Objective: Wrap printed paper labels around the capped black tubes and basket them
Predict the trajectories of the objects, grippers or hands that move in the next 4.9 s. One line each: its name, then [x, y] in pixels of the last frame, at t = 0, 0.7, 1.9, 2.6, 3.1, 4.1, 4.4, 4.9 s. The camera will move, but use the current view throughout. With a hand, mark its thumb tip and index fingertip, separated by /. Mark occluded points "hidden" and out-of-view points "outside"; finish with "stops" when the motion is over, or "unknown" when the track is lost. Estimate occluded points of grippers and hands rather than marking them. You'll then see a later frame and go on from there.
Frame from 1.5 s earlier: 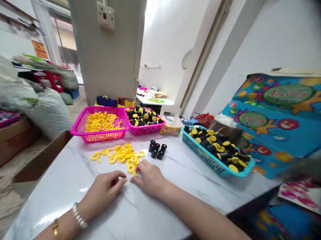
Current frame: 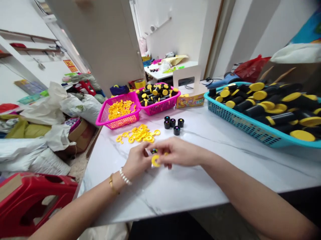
black tube: [154, 153] [150, 163] [152, 162] [150, 167] [200, 138] [204, 137] stops
black tube: [177, 131] [177, 131] [177, 131] [177, 131] [177, 131] [177, 132] [163, 161] [163, 162]
yellow plastic flip cap: [156, 161] [154, 161] [153, 160] [152, 164] [203, 134] [207, 133] stops
yellow plastic flip cap: hidden hidden hidden hidden hidden [183, 149] [177, 155] [164, 163]
left hand: [158, 154]/[155, 149] [154, 168]/[156, 165] [157, 166]/[155, 160] [158, 170]/[154, 170] [148, 148]/[148, 141] [180, 135]/[178, 130] [164, 167]/[167, 161] [164, 168]/[165, 166]
right hand: [158, 160]/[149, 156] [147, 160]/[153, 157] [152, 153]/[153, 151] [153, 170]/[152, 161] [197, 136]/[204, 135] [181, 148]/[187, 150] [174, 154]/[178, 153] [164, 158]/[166, 157]

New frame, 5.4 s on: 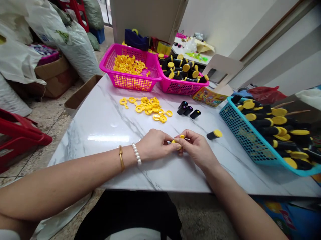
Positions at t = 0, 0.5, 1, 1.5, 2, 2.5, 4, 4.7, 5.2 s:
black tube: [171, 143] [173, 146] [173, 148] [173, 148] [203, 135] hidden [208, 132] stops
black tube: [181, 110] [181, 110] [181, 110] [181, 110] [181, 110] [181, 110] [182, 108] [170, 133] [173, 133]
yellow plastic flip cap: [175, 141] [176, 144] [178, 147] [176, 148] [206, 133] hidden [211, 131] stops
yellow plastic flip cap: hidden hidden hidden hidden hidden hidden [191, 129] [177, 131] [177, 131]
left hand: [181, 146]/[177, 151] [182, 155]/[178, 152] [177, 153]/[179, 155] [179, 155]/[180, 156] [160, 125]/[160, 114] [160, 121]/[162, 115] [187, 113]/[182, 109] [175, 138]/[170, 136] [179, 129]/[175, 137]
right hand: [175, 138]/[180, 141] [183, 134]/[178, 139] [180, 136]/[175, 139] [175, 146]/[173, 140] [205, 132]/[206, 130] [186, 131]/[188, 122] [176, 131]/[172, 129] [174, 125]/[171, 126] [174, 125]/[174, 128]

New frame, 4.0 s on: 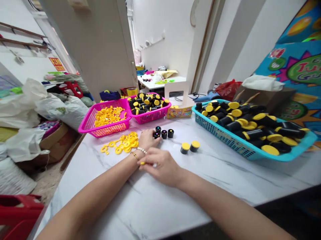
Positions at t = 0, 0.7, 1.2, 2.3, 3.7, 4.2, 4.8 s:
black tube: [156, 135] [148, 165] [148, 165] [148, 168] [148, 168] [150, 167] [175, 152]
yellow plastic flip cap: [142, 163] [145, 164] [146, 164] [146, 167] [147, 168] [149, 166] [175, 150]
left hand: [160, 138]/[157, 135] [152, 169]/[150, 168] [150, 160]/[150, 168] [149, 170]/[150, 170] [152, 172]/[151, 171] [153, 173]/[152, 167] [154, 170]/[153, 167]
right hand: [141, 166]/[137, 166] [144, 158]/[146, 158] [143, 159]/[148, 160] [144, 162]/[147, 157] [147, 163]/[150, 165] [150, 168]/[146, 161] [155, 137]/[160, 117]

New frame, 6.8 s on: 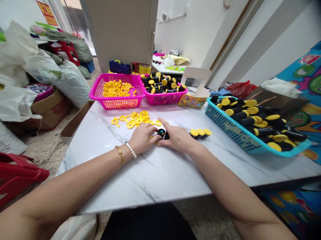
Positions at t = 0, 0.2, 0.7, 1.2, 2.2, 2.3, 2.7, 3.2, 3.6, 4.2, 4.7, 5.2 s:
black tube: [161, 133] [162, 131] [163, 131] [159, 137] [150, 149] [148, 149] [148, 151] [149, 150] [150, 152] stops
yellow plastic flip cap: hidden [160, 142] [159, 139] [171, 131] [154, 151] [152, 150] [152, 149] [152, 149] [152, 149] [150, 149] [153, 151] [153, 153]
left hand: [160, 136]/[158, 133] [158, 135]/[157, 133] [160, 140]/[157, 136] [168, 132]/[166, 133] [155, 156]/[153, 151] [154, 156]/[153, 152] [151, 157]/[152, 154] [156, 157]/[152, 154] [158, 149]/[152, 151] [156, 141]/[152, 153] [155, 158]/[152, 160] [153, 159]/[152, 157]
right hand: [159, 142]/[159, 119] [163, 137]/[162, 118] [164, 130]/[164, 118] [171, 139]/[163, 132] [152, 150]/[147, 148] [150, 148]/[147, 144] [149, 146]/[151, 146] [148, 148]/[154, 145] [150, 148]/[154, 147] [151, 144]/[156, 145] [157, 145]/[159, 146] [150, 154]/[154, 150]

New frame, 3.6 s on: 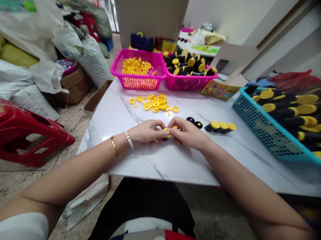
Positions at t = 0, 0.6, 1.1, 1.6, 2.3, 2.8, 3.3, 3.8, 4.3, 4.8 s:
black tube: [165, 135] [164, 136] [164, 136] [164, 137] [214, 140] [209, 135] stops
black tube: [190, 121] [190, 121] [190, 121] [190, 121] [190, 121] [190, 121] [190, 121] [190, 121] [192, 122] [156, 124]
yellow plastic flip cap: [167, 132] [165, 132] [168, 135] [167, 136] [220, 137] [213, 133] stops
left hand: [175, 133]/[167, 135] [173, 125]/[166, 136] [170, 142]/[165, 143] [166, 142]/[166, 140] [169, 141]/[168, 136] [170, 124]/[167, 125] [170, 129]/[175, 129] [184, 121]/[185, 112] [192, 126]/[192, 119] [159, 130]/[160, 124]
right hand: [166, 130]/[170, 131] [167, 127]/[171, 129] [174, 129]/[175, 130] [165, 136]/[169, 134] [215, 142]/[220, 134] [213, 146]/[218, 138] [174, 159]/[176, 141] [180, 157]/[181, 142] [179, 156]/[176, 149] [173, 129]/[171, 118]

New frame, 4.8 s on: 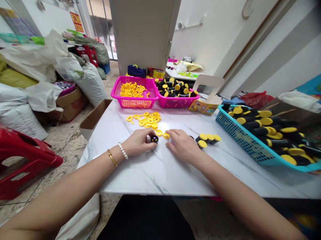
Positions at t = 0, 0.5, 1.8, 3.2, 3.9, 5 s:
black tube: [153, 139] [154, 141] [154, 148] [151, 144] [205, 159] [203, 153]
black tube: [192, 138] [192, 138] [192, 138] [192, 138] [192, 138] [156, 142]
yellow plastic flip cap: [160, 133] [161, 129] [157, 145] [155, 143] [209, 157] [207, 151]
left hand: [156, 144]/[156, 138] [156, 147]/[156, 141] [160, 140]/[157, 151] [160, 150]/[158, 151] [160, 156]/[164, 146] [158, 150]/[158, 143]
right hand: [168, 143]/[166, 133] [164, 130]/[160, 129] [157, 141]/[159, 141] [153, 140]/[157, 139] [205, 159]/[208, 156] [167, 152]/[166, 135]

